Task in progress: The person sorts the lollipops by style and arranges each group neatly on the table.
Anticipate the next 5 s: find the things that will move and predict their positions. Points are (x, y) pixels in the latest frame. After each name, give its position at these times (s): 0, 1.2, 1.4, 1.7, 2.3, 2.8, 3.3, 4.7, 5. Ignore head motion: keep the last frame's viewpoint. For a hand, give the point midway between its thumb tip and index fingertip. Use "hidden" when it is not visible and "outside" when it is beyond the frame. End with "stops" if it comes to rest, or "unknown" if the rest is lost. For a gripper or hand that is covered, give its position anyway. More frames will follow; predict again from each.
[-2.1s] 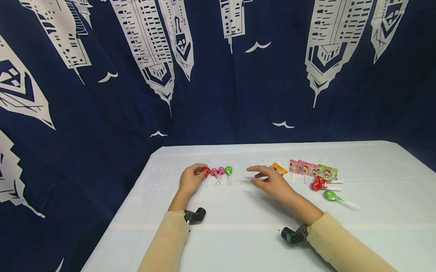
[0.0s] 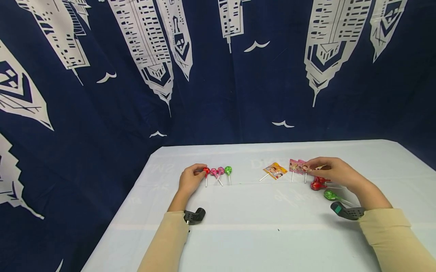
red round lollipop: (320, 180) (319, 180) (319, 180) (319, 178) (314, 170) (305, 164) (295, 169) (267, 176) (261, 174)
right hand: (311, 169) (320, 180) (320, 180) (318, 177) (313, 166) (305, 164) (298, 167) (270, 175) (264, 172)

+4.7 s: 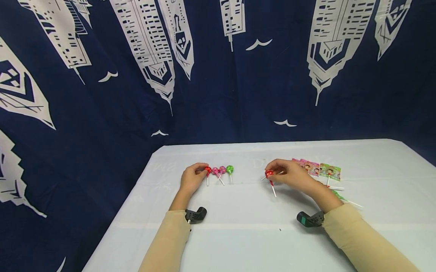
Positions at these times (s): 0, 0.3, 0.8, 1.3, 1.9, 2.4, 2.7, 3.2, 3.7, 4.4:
red round lollipop: (269, 175) (263, 173) (253, 171) (244, 172) (238, 171) stops
right hand: (271, 174) (266, 171) (258, 170) (248, 170) (243, 168) (241, 168) (241, 167) (241, 167) (244, 166) (247, 169)

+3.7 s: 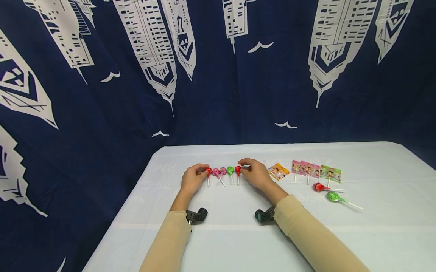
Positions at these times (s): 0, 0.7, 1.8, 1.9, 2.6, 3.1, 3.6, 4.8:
red round lollipop: (320, 187) (320, 187) (320, 187) (320, 187) (320, 187) (319, 187) (319, 187) (307, 177)
right hand: (245, 167) (248, 170) (285, 172) (288, 172) (310, 176) (317, 185) (317, 188) (309, 176)

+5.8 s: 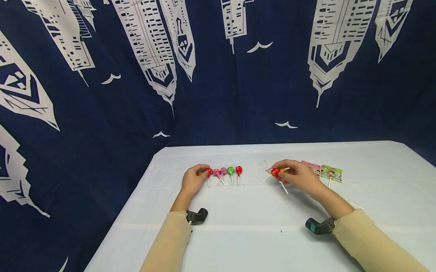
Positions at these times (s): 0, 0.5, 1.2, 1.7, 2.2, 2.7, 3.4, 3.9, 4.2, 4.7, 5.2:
red round lollipop: (276, 174) (262, 170) (249, 171) stops
right hand: (281, 171) (266, 168) (253, 168) (250, 168) (250, 167) (250, 167) (249, 167) (251, 166) (254, 166) (263, 168) (281, 170)

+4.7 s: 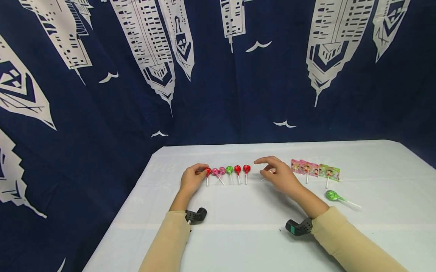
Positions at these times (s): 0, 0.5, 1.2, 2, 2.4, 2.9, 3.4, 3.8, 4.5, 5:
green round lollipop: (332, 196) (332, 196) (332, 196) (332, 196) (332, 196) (332, 196) (331, 195) (331, 195) (329, 193) (324, 183)
right hand: (262, 167) (280, 170) (298, 171) (311, 175) (319, 182) (327, 190) (332, 193) (333, 195) (332, 191) (326, 182)

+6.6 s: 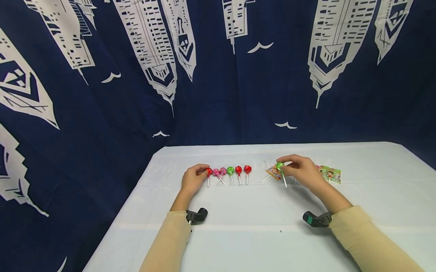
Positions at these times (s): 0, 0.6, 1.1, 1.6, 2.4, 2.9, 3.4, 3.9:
green round lollipop: (280, 167) (269, 165) (260, 167) (255, 168) stops
right hand: (284, 165) (273, 164) (263, 165) (258, 165) (258, 165) (259, 164) (270, 161) (288, 158)

